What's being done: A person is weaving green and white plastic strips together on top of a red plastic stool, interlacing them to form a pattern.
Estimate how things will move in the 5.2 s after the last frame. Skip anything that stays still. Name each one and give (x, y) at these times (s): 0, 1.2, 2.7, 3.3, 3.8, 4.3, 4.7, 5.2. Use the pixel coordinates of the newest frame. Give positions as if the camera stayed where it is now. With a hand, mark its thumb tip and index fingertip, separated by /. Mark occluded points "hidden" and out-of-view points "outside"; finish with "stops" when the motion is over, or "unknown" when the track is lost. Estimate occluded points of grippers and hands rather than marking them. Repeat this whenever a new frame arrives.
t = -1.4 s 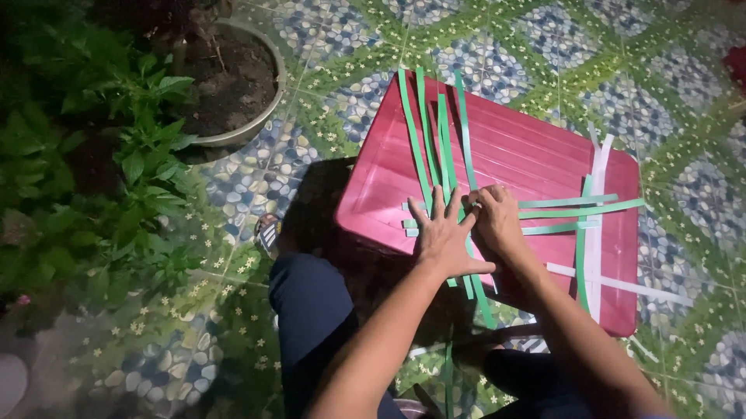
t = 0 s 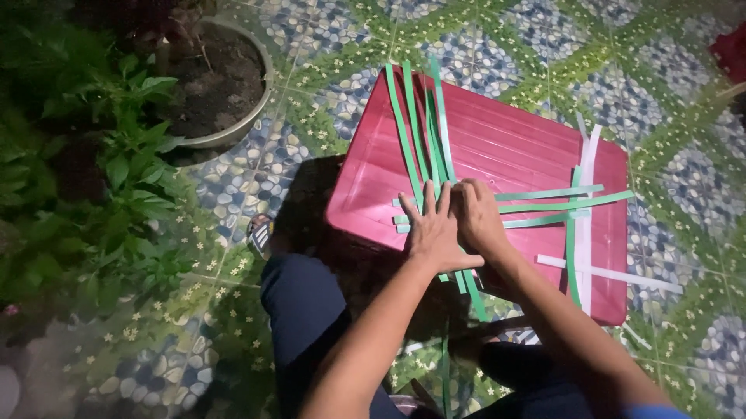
green plastic strip: (571, 239) (571, 239) (575, 235) (585, 240) (634, 274) (565, 225) (544, 201) (523, 189)
left hand: (486, 261)/(455, 200) (479, 252)/(454, 207) (493, 249)/(464, 201) (488, 247)/(463, 200) stops
right hand: (450, 206)/(453, 191) (452, 199)/(449, 198) (564, 242)/(585, 234) (581, 248)/(584, 244) (636, 288)/(634, 281) (551, 223)/(543, 201) (514, 191)/(507, 181) (493, 179)/(482, 172)

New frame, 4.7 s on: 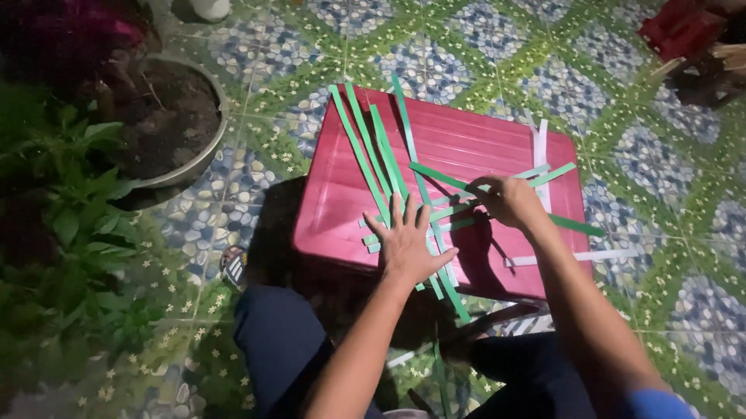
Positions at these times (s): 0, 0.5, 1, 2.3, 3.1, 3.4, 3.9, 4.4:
green plastic strip: (505, 201) (485, 192) (482, 180) (480, 172) (463, 159) (465, 160) (474, 167) (456, 164)
left hand: (457, 251)/(427, 207) (458, 251)/(427, 206) (456, 252)/(427, 207) (438, 257)/(426, 211) (449, 250)/(425, 208) (444, 255)/(424, 213) (423, 265)/(413, 241) (430, 259)/(417, 243)
right hand: (478, 194)/(470, 185) (457, 183)/(446, 178) (461, 173)/(448, 171) (414, 174)/(411, 170) (421, 186)/(420, 175) (417, 187)/(416, 174) (406, 188)/(406, 180) (397, 193)/(387, 179)

